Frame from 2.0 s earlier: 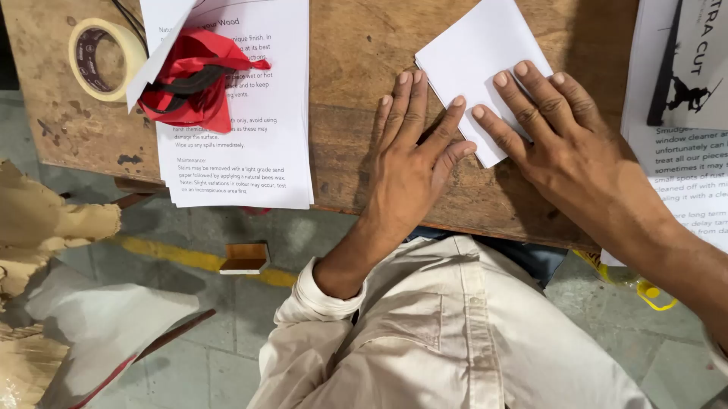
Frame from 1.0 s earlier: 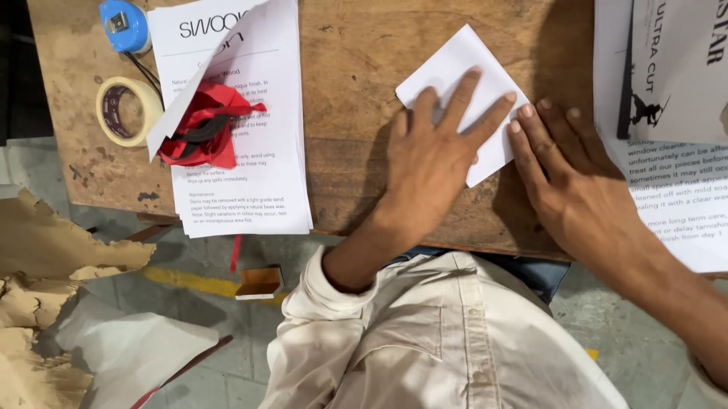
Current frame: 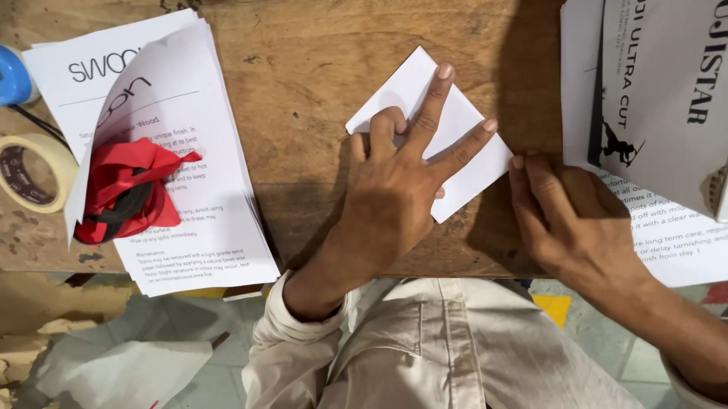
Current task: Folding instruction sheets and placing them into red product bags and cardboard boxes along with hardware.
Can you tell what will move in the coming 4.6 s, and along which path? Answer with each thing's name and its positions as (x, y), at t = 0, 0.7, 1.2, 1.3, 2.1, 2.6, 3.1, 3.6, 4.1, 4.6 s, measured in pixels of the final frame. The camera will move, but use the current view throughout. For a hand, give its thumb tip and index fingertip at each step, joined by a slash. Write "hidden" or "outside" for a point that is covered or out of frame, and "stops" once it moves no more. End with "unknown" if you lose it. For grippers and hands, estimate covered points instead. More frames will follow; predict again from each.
folded white paper sheet: (430, 134) (429, 151) (444, 176) (449, 178) (496, 189) (485, 190) (488, 184) (402, 117) (285, 164) (559, 192)
red HARDWARE zip pouch: hidden hidden hidden hidden hidden hidden outside outside (399, 93) (455, 190)
left hand: (440, 165)/(490, 131) (440, 203)/(462, 114) (443, 203)/(421, 87) (444, 205)/(416, 85) (422, 179)/(438, 160) (424, 176)/(430, 159) (433, 169)/(435, 158) (375, 155)/(392, 140) (307, 181)/(313, 166) (451, 197)/(481, 178)
right hand: (543, 204)/(518, 161) (524, 207)/(510, 149) (470, 123)/(448, 61) (463, 111)/(430, 51) (670, 252)/(658, 236) outside outside unknown

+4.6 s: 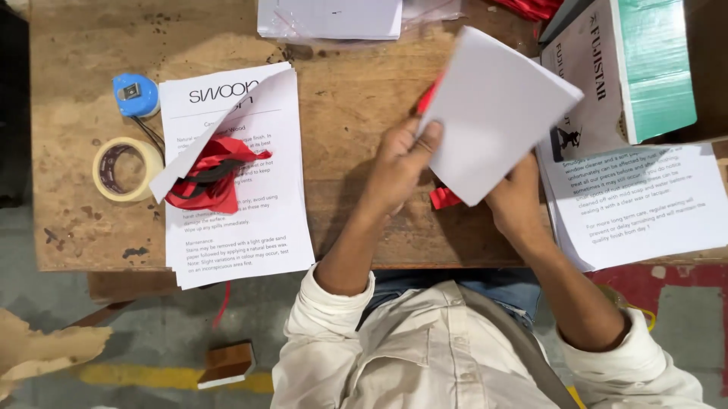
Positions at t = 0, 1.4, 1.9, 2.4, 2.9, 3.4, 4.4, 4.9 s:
folded white paper sheet: (496, 114) (540, 160) (504, 158) (521, 137) (503, 139) (561, 105) (491, 211) (506, 175)
red HARDWARE zip pouch: (435, 142) (427, 101) (439, 109) (446, 109) (441, 112) (428, 118) (434, 137) (426, 118)
left hand: (433, 122)/(451, 122) (474, 159)/(459, 149) (477, 165)/(470, 163) (428, 186)/(421, 190) (450, 165)/(431, 107) (445, 172)/(424, 133) (432, 167)/(423, 162) (440, 173)/(433, 166)
right hand: (471, 161)/(476, 135) (565, 196)/(561, 172) (484, 166)/(482, 159) (509, 142)/(505, 143) (486, 148)/(484, 148) (540, 141)/(569, 125) (500, 228)/(495, 201) (518, 188)/(525, 166)

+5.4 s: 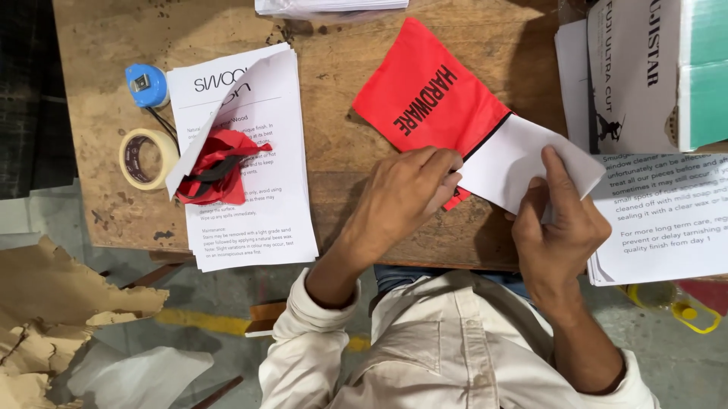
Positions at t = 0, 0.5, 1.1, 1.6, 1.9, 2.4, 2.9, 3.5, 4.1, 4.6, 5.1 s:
folded white paper sheet: (526, 166) (536, 170) (529, 172) (531, 180) (519, 180) (513, 180) (516, 178) (517, 179) (495, 199) (494, 201) (478, 208)
red HARDWARE zip pouch: (429, 100) (438, 109) (422, 110) (450, 101) (441, 103) (469, 97) (473, 108) (475, 127) (426, 99) (441, 121) (413, 140)
left hand: (457, 178)/(452, 164) (458, 180)/(455, 169) (499, 138)/(488, 111) (475, 171)/(485, 148) (478, 169)/(482, 143) (502, 152)/(517, 132) (472, 164)/(468, 123) (494, 190)/(477, 146) (501, 146)/(514, 114) (486, 168)/(517, 147) (478, 144)/(515, 119)
right hand: (539, 189)/(551, 154) (552, 189)/(566, 164) (520, 191)/(519, 166) (527, 197)/(523, 173) (522, 196)/(564, 150) (523, 198)/(523, 199) (539, 196)/(540, 193) (545, 190)/(543, 194) (512, 212)/(517, 190) (507, 212)/(508, 192) (502, 219)/(499, 198)

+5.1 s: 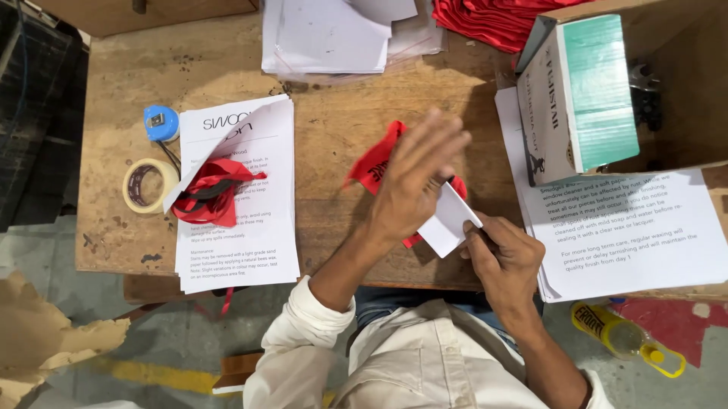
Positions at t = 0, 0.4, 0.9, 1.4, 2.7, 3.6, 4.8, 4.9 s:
folded white paper sheet: (448, 220) (463, 207) (464, 195) (457, 194) (448, 193) (454, 174) hidden hidden
red HARDWARE zip pouch: (389, 165) (425, 154) (410, 139) (407, 133) (415, 142) (410, 140) (422, 138) (423, 141)
left hand: (442, 166)/(467, 142) (416, 153)/(413, 119) (461, 211)/(441, 134) (434, 190)/(426, 190) (436, 188)/(425, 191) (440, 186)/(438, 172) (444, 181)/(443, 169) (443, 181)/(444, 169)
right hand: (469, 228)/(465, 211) (482, 215)/(481, 215) (478, 205)/(486, 186) (463, 207)/(463, 208) (447, 211)/(455, 180) (459, 186)/(462, 183) (458, 210)/(454, 180) (454, 210)/(453, 180)

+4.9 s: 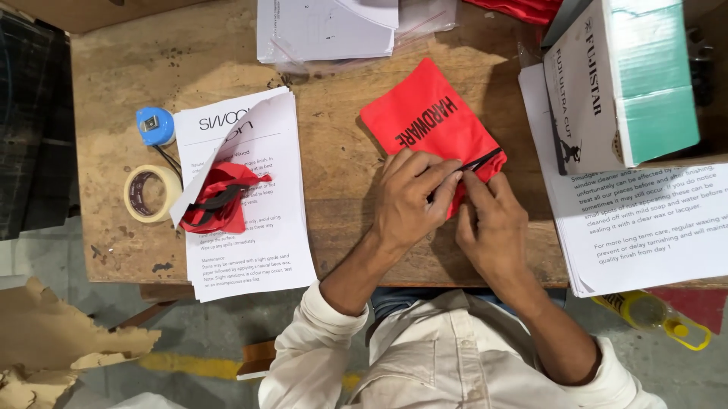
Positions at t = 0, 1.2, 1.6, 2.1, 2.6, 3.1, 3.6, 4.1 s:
red HARDWARE zip pouch: (432, 130) (463, 141) outside outside outside outside outside outside
left hand: (455, 173)/(457, 160) (466, 195)/(434, 103) (599, 258)/(646, 234) outside outside outside outside outside
right hand: (468, 202)/(466, 170) (478, 174)/(489, 148) outside outside outside outside outside outside

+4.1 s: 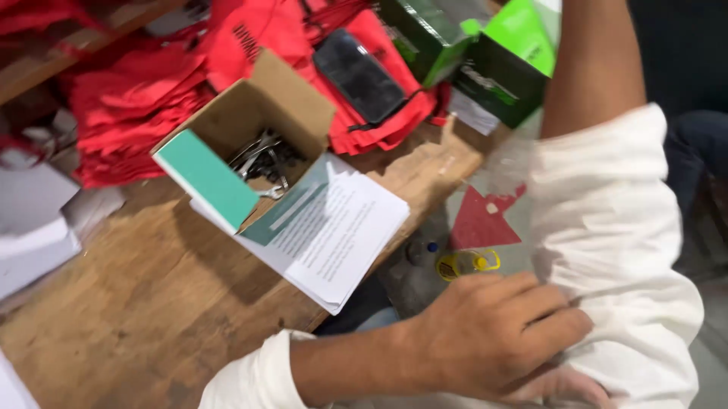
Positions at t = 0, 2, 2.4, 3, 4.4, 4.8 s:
right hand: (541, 35)/(554, 19) outside outside (185, 376)/(182, 373) (90, 344)/(55, 331) (97, 339)/(78, 321)

